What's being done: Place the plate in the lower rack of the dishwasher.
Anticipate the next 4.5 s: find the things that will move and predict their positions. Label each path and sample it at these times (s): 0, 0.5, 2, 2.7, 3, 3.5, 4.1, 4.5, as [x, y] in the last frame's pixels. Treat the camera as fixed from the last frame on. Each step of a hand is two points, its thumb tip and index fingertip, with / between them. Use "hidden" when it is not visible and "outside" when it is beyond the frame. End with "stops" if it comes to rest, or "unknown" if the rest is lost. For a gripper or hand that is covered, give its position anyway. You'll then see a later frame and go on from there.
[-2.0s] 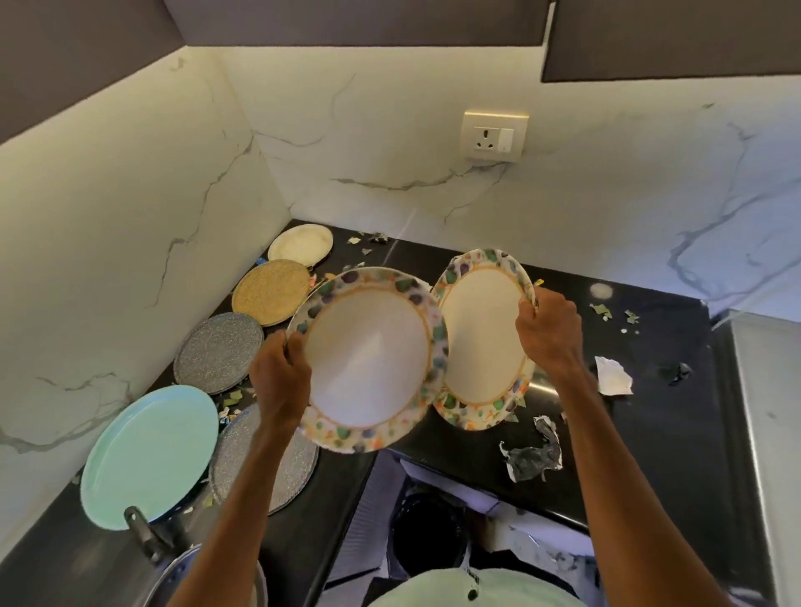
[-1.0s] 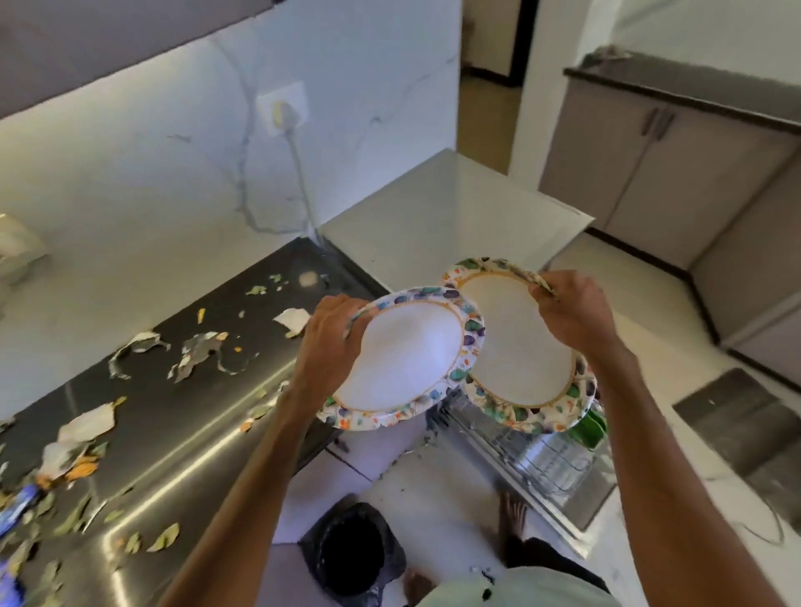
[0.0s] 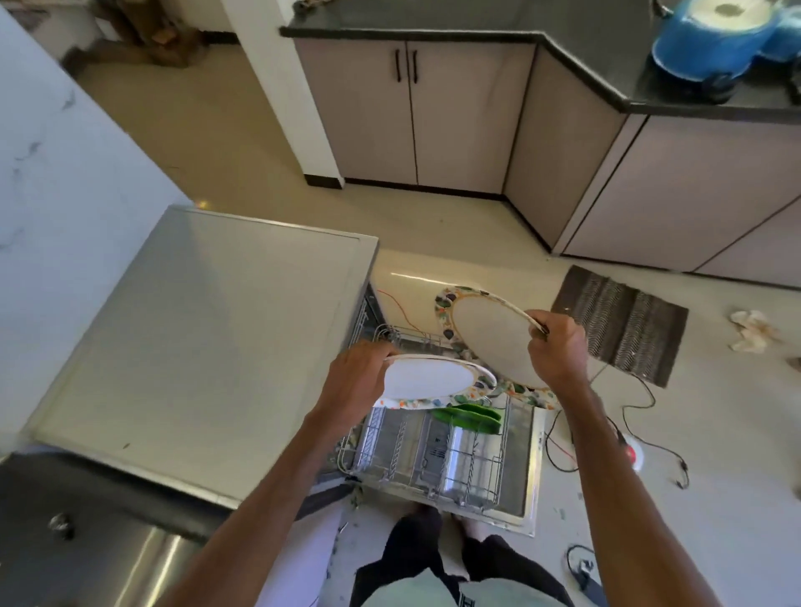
white plate with colorful patterned rim: [496, 343] [482, 329] [403, 364] [397, 357] [391, 359] [383, 361] stops
white plate with colorful patterned rim: [428, 380] [439, 362] [394, 410] [398, 399] [397, 401] [394, 404] [398, 402] [399, 400]
left hand: [384, 361]/[396, 348] [408, 354]/[419, 346] [385, 415]/[388, 403] [390, 404]/[393, 395] [389, 405]/[393, 395] [387, 408]/[391, 399] [393, 407]/[395, 397] [394, 405]/[396, 394]
right hand: [545, 341]/[523, 333] [517, 348]/[511, 328] [432, 360]/[420, 357] [422, 350]/[408, 340] [415, 355]/[405, 354] [408, 356]/[399, 357] [405, 368]/[395, 366] [408, 368]/[395, 361]

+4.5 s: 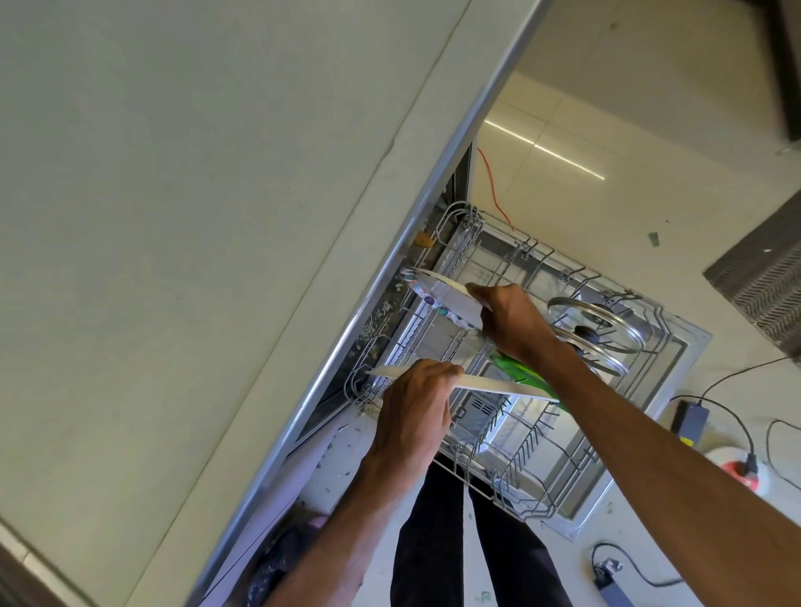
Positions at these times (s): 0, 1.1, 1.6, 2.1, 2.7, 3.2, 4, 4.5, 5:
white plate with colorful patterned rim: [453, 299] [497, 208] [503, 205] [507, 224] [494, 204] stops
white plate with colorful patterned rim: [466, 383] [483, 333] [479, 335] [481, 332] [489, 313] [514, 252] [496, 231] stops
left hand: [453, 390]/[463, 368] [468, 334]/[478, 309] [463, 331]/[472, 309] [466, 326]/[475, 306] [479, 296]/[490, 282] [476, 252]/[470, 194] [447, 276]/[450, 236] [444, 286]/[453, 254] [444, 287]/[456, 259]
right hand: [493, 312]/[473, 290] [542, 205]/[516, 188] [539, 206]/[519, 182] [545, 225]/[522, 198] [512, 289]/[514, 269] [589, 266]/[550, 237] [548, 242]/[534, 242] [536, 245]/[518, 238] [531, 242]/[519, 236]

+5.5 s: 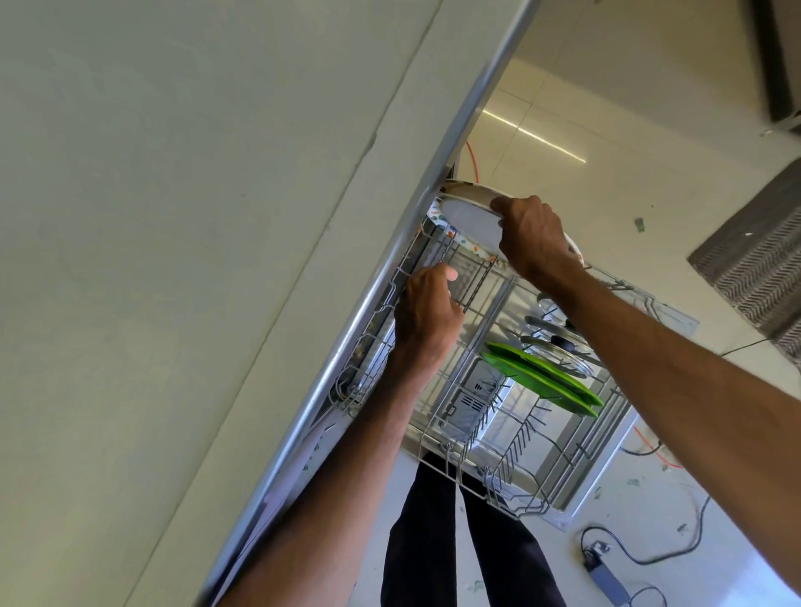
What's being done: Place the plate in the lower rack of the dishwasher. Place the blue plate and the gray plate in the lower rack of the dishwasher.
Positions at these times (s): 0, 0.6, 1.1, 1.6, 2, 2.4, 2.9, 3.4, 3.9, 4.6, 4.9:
left hand: [439, 296]/[450, 269] [441, 304]/[454, 280] [438, 346]/[448, 323] outside outside unknown
right hand: [515, 231]/[502, 213] [529, 250]/[523, 211] [505, 327]/[489, 312] outside outside unknown

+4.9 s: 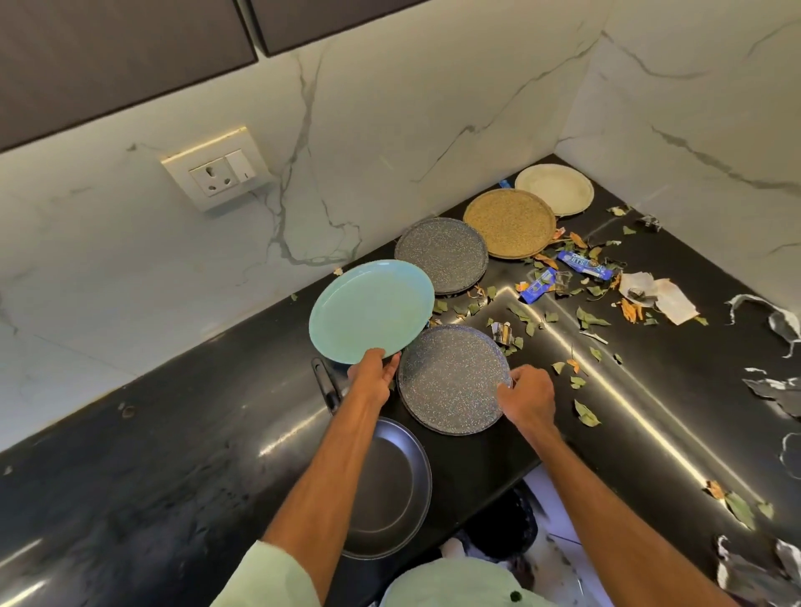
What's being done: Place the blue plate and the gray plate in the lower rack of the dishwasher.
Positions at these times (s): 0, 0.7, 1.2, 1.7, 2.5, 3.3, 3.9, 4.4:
light blue plate: [372, 310] [403, 273] [428, 303] [395, 317] outside outside outside outside
gray speckled plate: [454, 379] [492, 357] [536, 378] [510, 363] outside outside outside outside
left hand: [385, 357]/[376, 350] [370, 324]/[366, 312] [380, 341]/[384, 334] [337, 349]/[346, 358] outside unknown
right hand: [504, 388]/[513, 382] [536, 340]/[542, 336] [584, 375]/[596, 366] [559, 357]/[569, 343] outside unknown

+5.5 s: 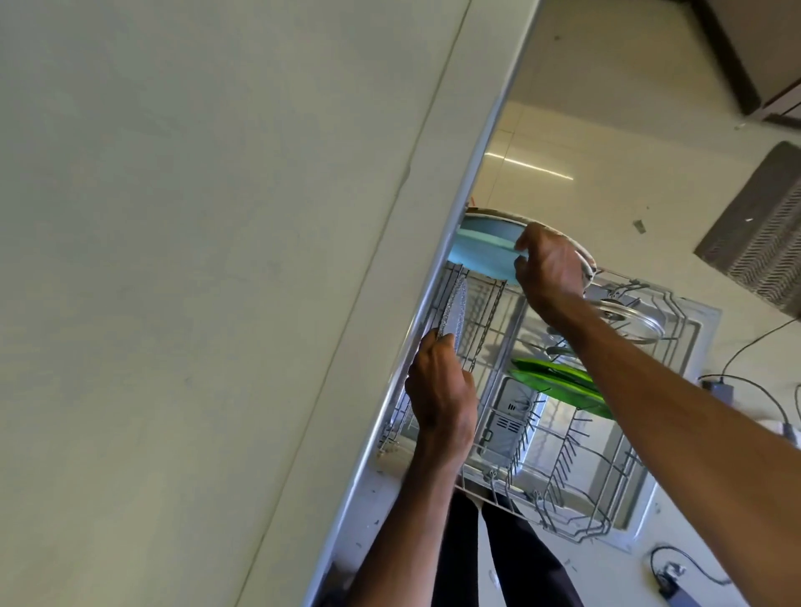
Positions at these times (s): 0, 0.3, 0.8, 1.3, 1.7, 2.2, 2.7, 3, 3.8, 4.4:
light blue plate: [491, 254] [492, 254] [491, 265] [497, 269] stops
gray speckled plate: [453, 318] [452, 317] [470, 313] [482, 337] [496, 289] [484, 278] [481, 275] [479, 275] stops
left hand: [450, 365]/[447, 328] [448, 362]/[446, 325] [453, 356]/[460, 318] [464, 342]/[477, 343] [453, 343]/[466, 313] [453, 365]/[470, 344] [456, 356]/[469, 337] [463, 354]/[475, 336] stops
right hand: [527, 258]/[525, 245] [529, 259]/[526, 249] [521, 278]/[520, 276] [512, 341]/[499, 320] [544, 314]/[531, 302] [535, 299]/[524, 291] [527, 295]/[517, 278] [528, 303]/[512, 278] [524, 304]/[508, 272] [525, 300]/[509, 266]

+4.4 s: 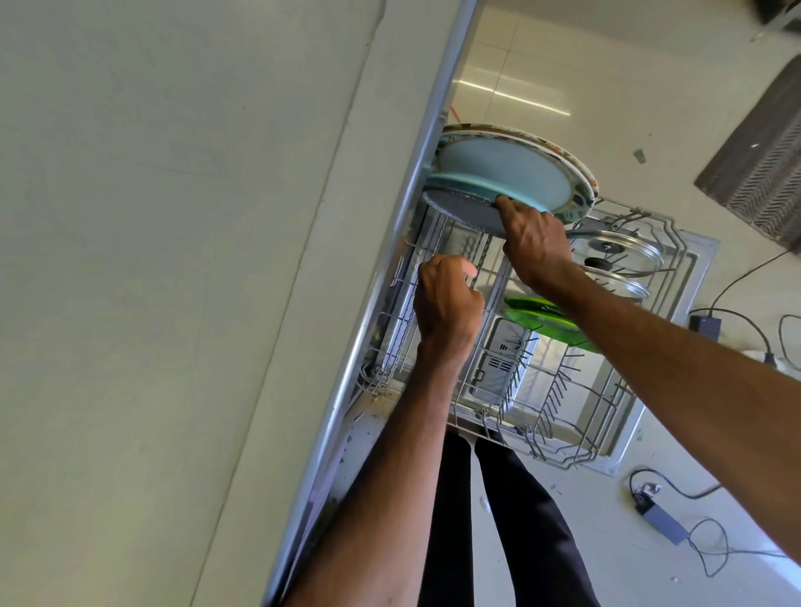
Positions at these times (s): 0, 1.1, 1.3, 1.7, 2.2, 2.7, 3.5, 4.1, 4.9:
left hand: [459, 286]/[469, 267] [457, 284]/[468, 268] [462, 287]/[470, 267] [457, 288]/[470, 270] [476, 287]/[485, 271] [472, 292]/[476, 276] [441, 207]/[450, 209] [453, 197]/[452, 195] [433, 193]/[437, 189]
right hand: [521, 229]/[504, 192] [525, 253]/[521, 225] [531, 269]/[527, 243] [521, 245]/[525, 240] [529, 231]/[517, 217] [515, 215]/[510, 215] [524, 222]/[521, 222] [531, 225]/[527, 222] [526, 244]/[526, 240]

